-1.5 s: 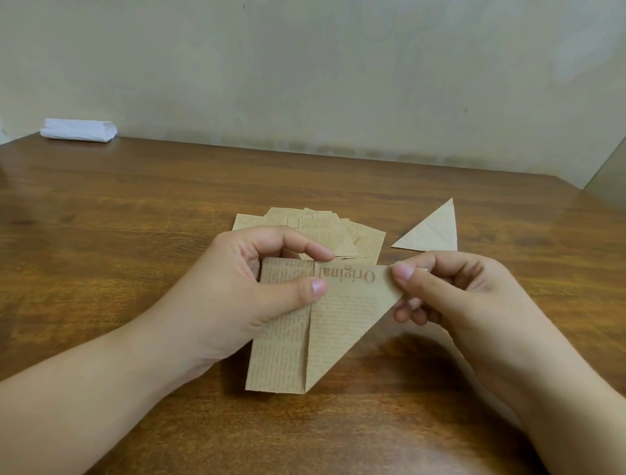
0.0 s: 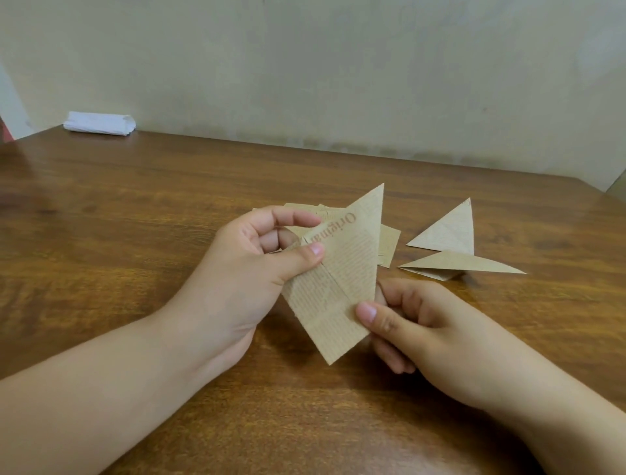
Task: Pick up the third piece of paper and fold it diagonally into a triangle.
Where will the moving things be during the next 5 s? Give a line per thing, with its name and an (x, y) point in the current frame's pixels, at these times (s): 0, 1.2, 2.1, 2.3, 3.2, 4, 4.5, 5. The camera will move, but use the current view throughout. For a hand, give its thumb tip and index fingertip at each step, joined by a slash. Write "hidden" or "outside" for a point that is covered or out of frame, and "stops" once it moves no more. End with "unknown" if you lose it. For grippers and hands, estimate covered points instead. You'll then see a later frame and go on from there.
brown printed paper with "Original" heading: (335, 279) (333, 294) hidden hidden hidden hidden hidden hidden
left hand: (325, 245)/(326, 222) (328, 282)/(324, 274) unknown
right hand: (353, 303)/(377, 342) (366, 364)/(358, 349) unknown

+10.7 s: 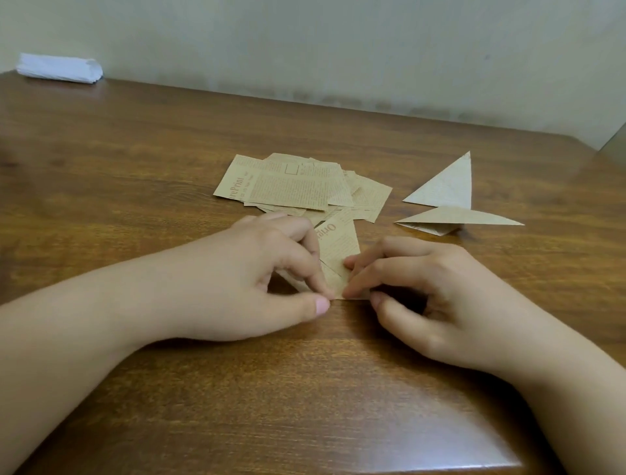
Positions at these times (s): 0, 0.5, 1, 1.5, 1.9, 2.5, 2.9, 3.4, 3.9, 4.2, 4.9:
brown printed paper with "Original" heading: (333, 260) (339, 256) (336, 263) (337, 261) (337, 263) (331, 261) (328, 262) (332, 255) (351, 268) stops
left hand: (340, 311)/(334, 310) (339, 290)/(337, 285) (328, 292)/(345, 273) (331, 288)/(332, 283) (330, 292)/(334, 284) (326, 303)/(331, 275) (330, 297)/(345, 263) (320, 278)/(328, 261) (341, 272)/(326, 278) (349, 270)/(323, 249) (341, 274)/(372, 227)
right hand: (369, 296)/(343, 301) (327, 296)/(347, 295) (359, 296)/(376, 287) (332, 296)/(353, 287) (366, 298)/(374, 286) (365, 286)/(359, 290) (388, 279)/(370, 276) (372, 288)/(366, 292) (389, 274)/(406, 294) stops

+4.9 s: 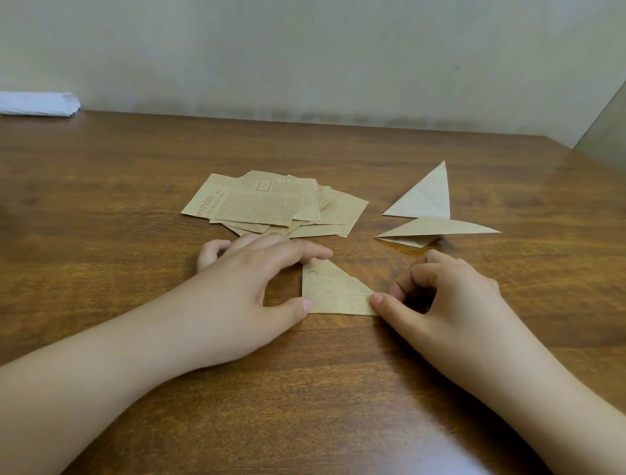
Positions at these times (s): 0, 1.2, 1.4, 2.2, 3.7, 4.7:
brown printed paper with "Original" heading: (331, 291) (334, 292) (335, 292) (333, 295) (333, 297) (342, 342)
left hand: (318, 299)/(348, 247) (330, 294)/(351, 279) (335, 298)/(349, 281) (319, 308)/(350, 280) (295, 223)/(332, 219) (310, 389)/(356, 323)
right hand: (367, 296)/(387, 315) (409, 324)/(350, 320) (356, 321)/(351, 325) (378, 304)/(397, 324) (393, 309)/(369, 299) (388, 346)/(393, 345)

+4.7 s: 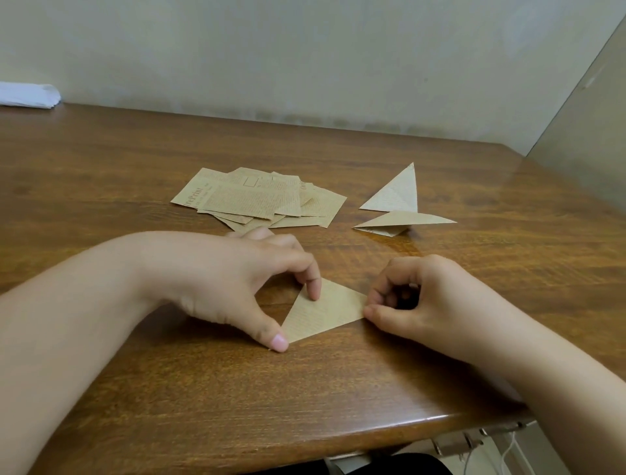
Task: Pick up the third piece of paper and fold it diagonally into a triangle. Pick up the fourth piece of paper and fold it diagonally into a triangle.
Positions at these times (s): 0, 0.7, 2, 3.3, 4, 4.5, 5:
brown printed paper with "Original" heading: (324, 309) (329, 303) (363, 240) (364, 210) stops
brown printed paper with "Graphing" heading: (242, 200) (242, 200) (242, 200) (283, 212) (291, 182) (281, 158) (278, 141)
left hand: (297, 348)/(336, 295) (301, 343)/(335, 292) (313, 253)/(333, 221) (284, 216)/(294, 202) (254, 168)/(249, 169) (249, 163)/(252, 151) (277, 178)/(252, 68)
right hand: (362, 313)/(366, 314) (385, 294)/(393, 296) (395, 230)/(391, 221) (287, 242)/(285, 220) (323, 180)/(315, 179) (325, 172)/(320, 178) (330, 165)/(326, 162)

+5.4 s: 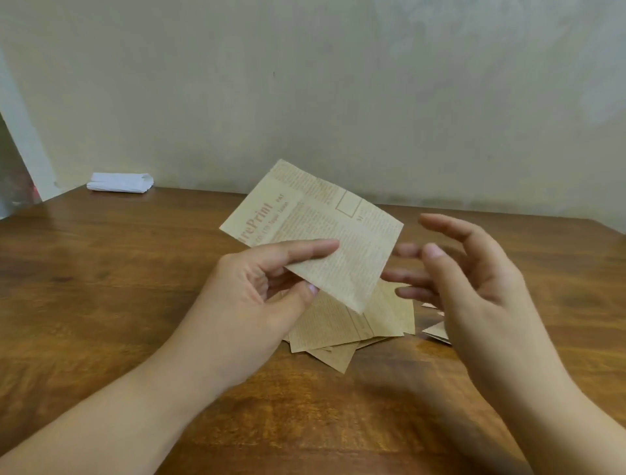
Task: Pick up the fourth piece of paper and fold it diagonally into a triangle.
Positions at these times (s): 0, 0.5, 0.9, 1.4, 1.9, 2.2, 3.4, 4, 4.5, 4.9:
brown printed paper with "Graphing" heading: (315, 230) (331, 245) (325, 248) (328, 254) (359, 262) (335, 267) (359, 280) (349, 315) (379, 275) (382, 265)
left hand: (319, 288)/(351, 240) (340, 298)/(361, 263) (321, 274)/(291, 171) (303, 292)/(327, 253) (273, 236)/(311, 231) (321, 284)/(315, 255) (377, 322)/(374, 266) (360, 371)/(360, 236) (341, 304)/(337, 285) (331, 288)/(324, 280)
right hand: (418, 240)/(418, 208) (389, 291)/(376, 262) (394, 282)/(382, 264) (405, 261)/(431, 197) (407, 258)/(400, 251) (379, 278)/(380, 270) (349, 329)/(353, 311) (363, 350)/(376, 350) (373, 302)/(395, 308) (414, 280)/(398, 268)

